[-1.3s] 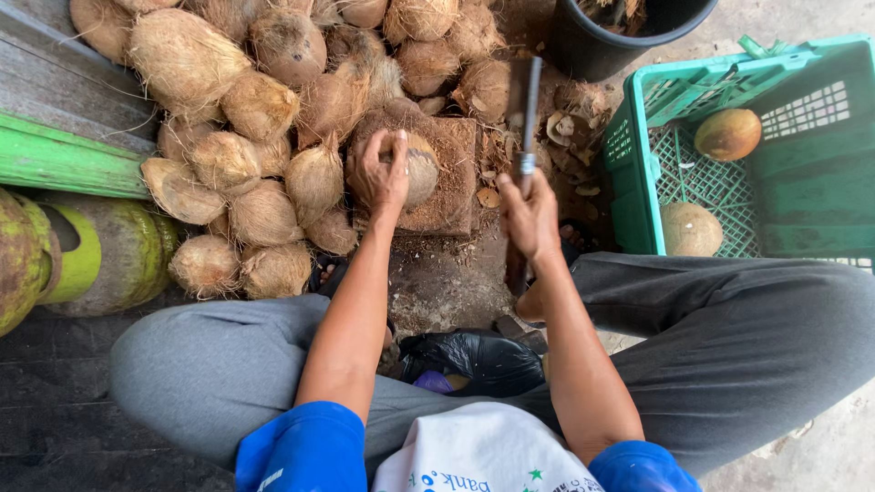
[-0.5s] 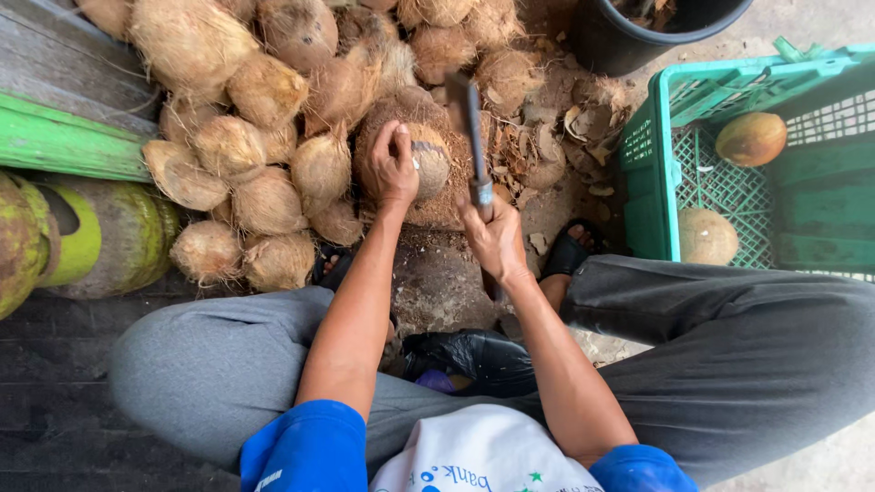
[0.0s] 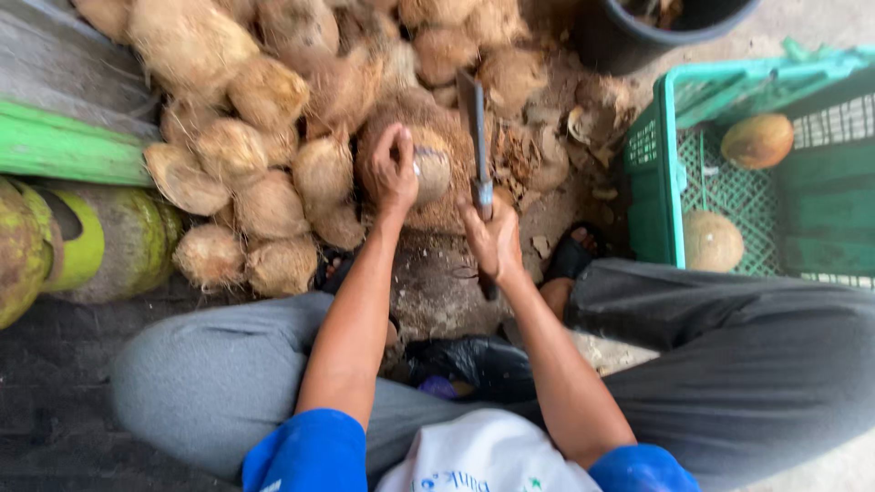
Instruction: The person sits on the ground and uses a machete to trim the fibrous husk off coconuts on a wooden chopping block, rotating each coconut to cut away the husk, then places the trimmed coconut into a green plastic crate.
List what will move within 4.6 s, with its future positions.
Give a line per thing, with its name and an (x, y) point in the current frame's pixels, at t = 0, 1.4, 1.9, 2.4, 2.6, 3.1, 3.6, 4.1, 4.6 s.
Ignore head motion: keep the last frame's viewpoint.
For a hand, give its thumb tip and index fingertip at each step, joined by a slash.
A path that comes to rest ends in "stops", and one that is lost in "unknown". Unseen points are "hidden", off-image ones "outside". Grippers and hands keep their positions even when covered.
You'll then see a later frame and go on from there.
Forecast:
machete with wooden handle: (484, 189) (465, 201) (488, 179) (463, 196) (468, 193) (469, 194) (475, 205) (455, 208) (468, 205)
round dehusked coconut: (418, 165) (416, 166) (411, 160) (415, 158) (416, 161) (414, 164) (417, 164) (397, 165) (409, 165)
left hand: (404, 128)/(403, 123) (407, 133)/(402, 127) (435, 148)/(398, 126) (414, 126)/(394, 128) (413, 128)/(392, 126) (414, 141)/(397, 131) (417, 142)/(402, 131) (401, 130)/(364, 133) (400, 140)/(380, 130)
right hand: (462, 202)/(469, 221) (452, 212)/(466, 234) (466, 194)/(479, 211) (444, 205)/(459, 225) (450, 208)/(458, 220) (450, 212)/(463, 232) (450, 220)/(458, 235) (438, 225)/(454, 241) (450, 217)/(467, 239)

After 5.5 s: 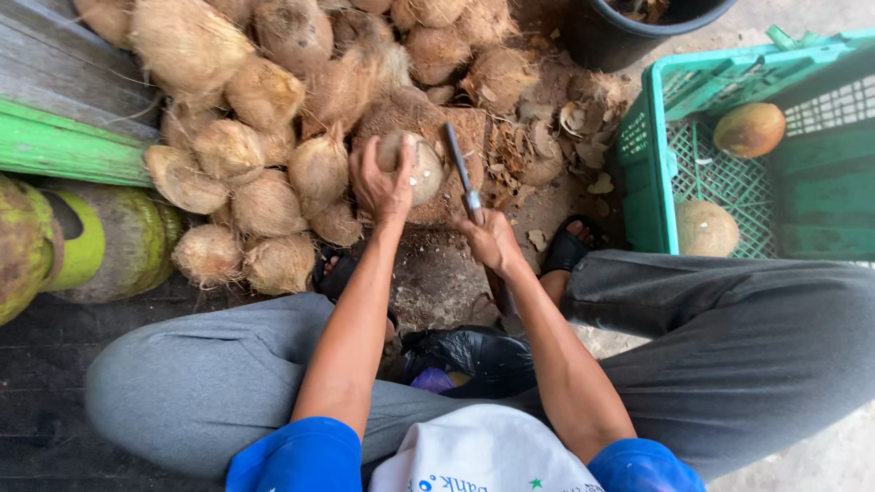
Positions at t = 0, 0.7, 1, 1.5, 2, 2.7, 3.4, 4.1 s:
machete with wooden handle: (473, 200) (473, 200) (467, 209) (493, 175) (466, 200) (478, 191) (462, 207) (467, 209)
left hand: (407, 145)/(376, 138) (399, 148)/(374, 145) (379, 150)/(357, 149) (400, 133)/(401, 143) (402, 141)/(404, 145) (395, 135)/(399, 142) stops
right hand: (455, 218)/(464, 232) (453, 213)/(457, 229) (451, 226)/(464, 242) (470, 189)/(483, 213) (451, 217)/(449, 224) (457, 207)/(465, 227) (447, 220)/(456, 238) (452, 218)/(466, 239)

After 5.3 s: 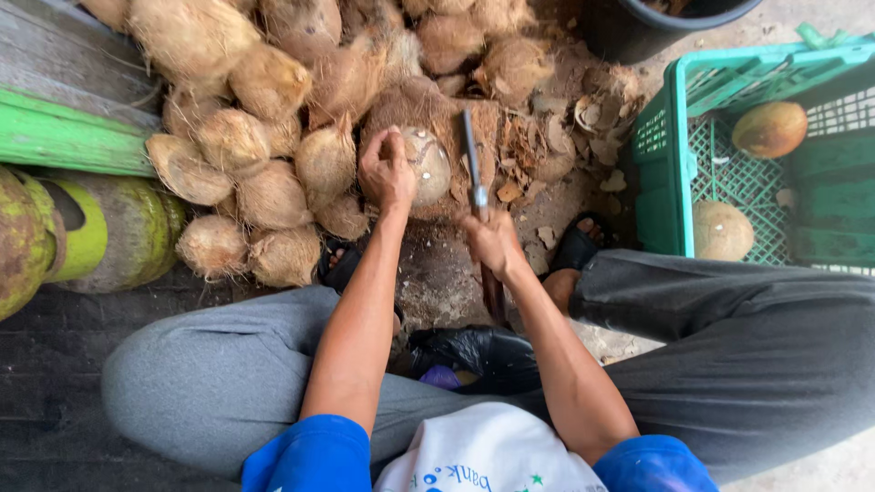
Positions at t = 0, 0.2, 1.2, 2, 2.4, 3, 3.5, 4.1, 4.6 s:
machete with wooden handle: (480, 197) (488, 191) (478, 191) (476, 204) (489, 191) (470, 209) (486, 205) (485, 199) (520, 172)
left hand: (392, 130)/(399, 138) (390, 130)/(394, 138) (420, 143)/(398, 129) (395, 127)/(400, 148) (399, 121)/(403, 144) (403, 123)/(400, 143) (412, 122)/(409, 136) (410, 129)/(400, 136) (396, 128)/(384, 142)
right hand: (460, 218)/(471, 236) (461, 206)/(472, 237) (460, 203)/(468, 220) (464, 217)/(467, 219) (479, 214)/(480, 224) (467, 220)/(470, 230) (463, 224)/(482, 238) (469, 215)/(480, 233) (505, 190)/(513, 199)

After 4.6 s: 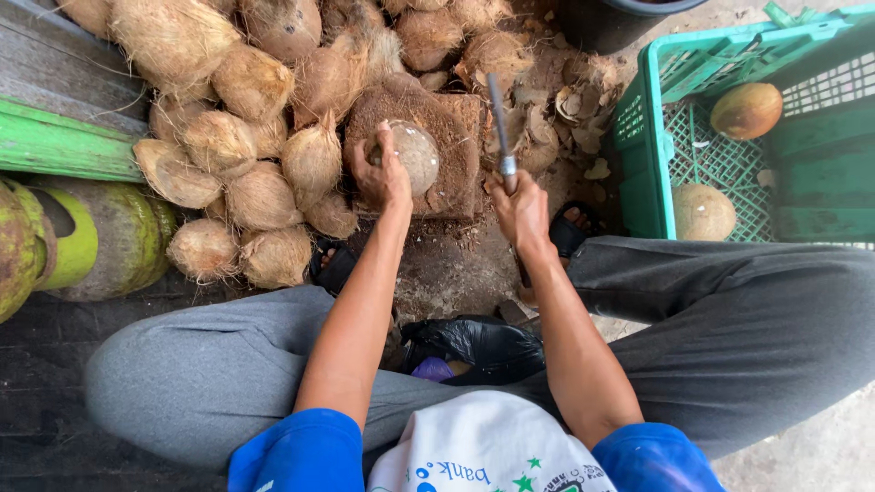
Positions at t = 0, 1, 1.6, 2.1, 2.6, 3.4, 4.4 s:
machete with wooden handle: (507, 165) (454, 203) (472, 196) (465, 191) (488, 167) (469, 184) (479, 173)
left hand: (382, 127)/(372, 141) (383, 113)/(386, 130) (379, 118)/(385, 138) (382, 122)/(366, 139) (402, 114)/(398, 123) (396, 120)/(399, 130) (399, 126)/(397, 129)
right hand: (493, 183)/(502, 192) (447, 215)/(457, 218) (460, 206)/(468, 216) (450, 210)/(461, 216) (472, 179)/(484, 202) (454, 190)/(462, 198) (455, 184)/(473, 205)

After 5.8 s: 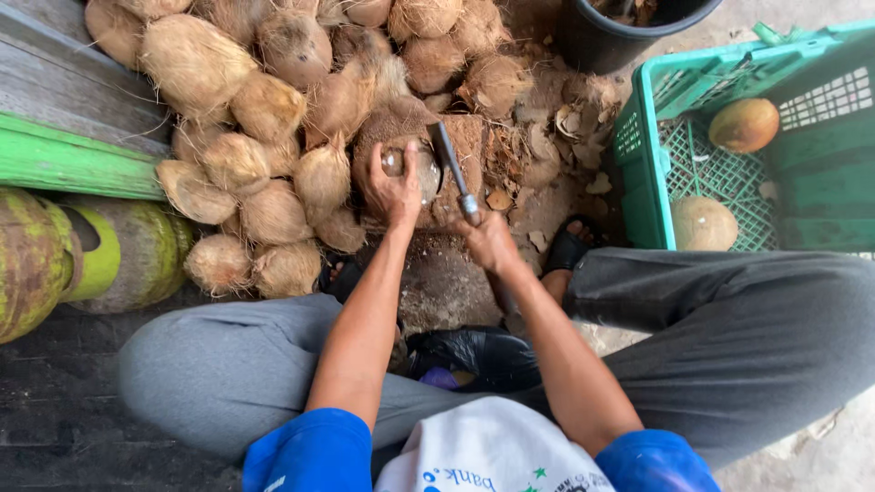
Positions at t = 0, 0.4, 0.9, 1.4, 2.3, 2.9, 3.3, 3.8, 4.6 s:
machete with wooden handle: (468, 204) (476, 209) (527, 171) (483, 194) (473, 206) (470, 200) (467, 205) (527, 171) (571, 167)
left hand: (414, 149)/(383, 147) (392, 151)/(358, 147) (414, 157)/(373, 144) (421, 167)/(386, 143) (430, 172)/(377, 140) (416, 169)/(372, 146) (418, 171)/(378, 148) (406, 157)/(371, 151) (400, 158)/(370, 142)
right hand: (454, 222)/(454, 228) (465, 221)/(484, 231) (507, 182)/(515, 202) (467, 204)/(478, 224) (456, 223)/(474, 240) (459, 223)/(461, 231) (451, 222)/(454, 232) (502, 183)/(512, 198) (538, 174)/(542, 190)

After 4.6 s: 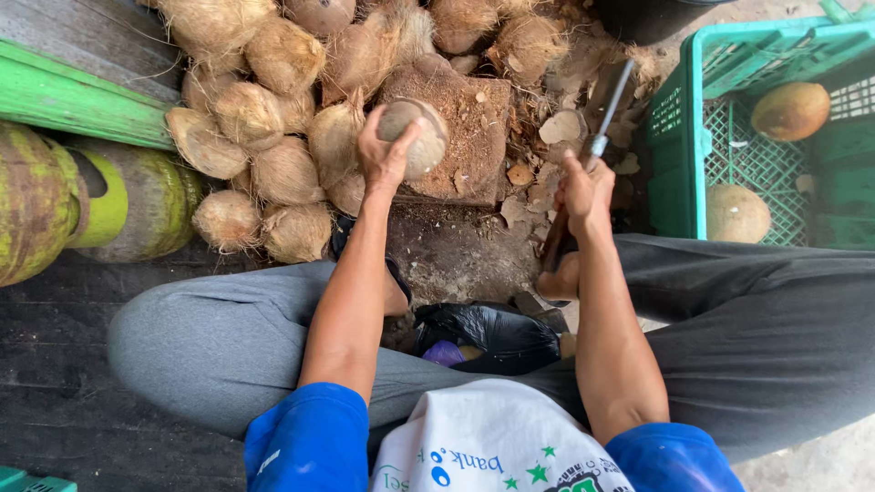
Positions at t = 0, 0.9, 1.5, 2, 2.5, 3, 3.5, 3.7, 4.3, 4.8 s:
machete with wooden handle: (597, 146) (485, 175) (487, 179) (485, 169) (472, 184) (494, 171) (505, 176) (504, 166) (510, 164) (494, 170)
round dehusked coconut: (412, 137) (434, 142) (433, 142) (418, 145) (424, 146) (431, 144) (442, 147) stops
left hand: (418, 124)/(388, 104) (430, 106)/(417, 121) (430, 107)/(409, 112) (400, 115)/(403, 125) (403, 116)/(405, 126) (419, 112)/(422, 118) (443, 109)/(431, 101) (438, 115)/(428, 112) stops
right hand: (561, 151)/(564, 168) (471, 188)/(477, 203) (474, 193)/(470, 201) (462, 182)/(469, 199) (459, 194)/(461, 209) (476, 181)/(490, 202) (492, 193)/(499, 205) (487, 183)/(500, 201) (490, 183)/(501, 202) (480, 196)/(488, 208)

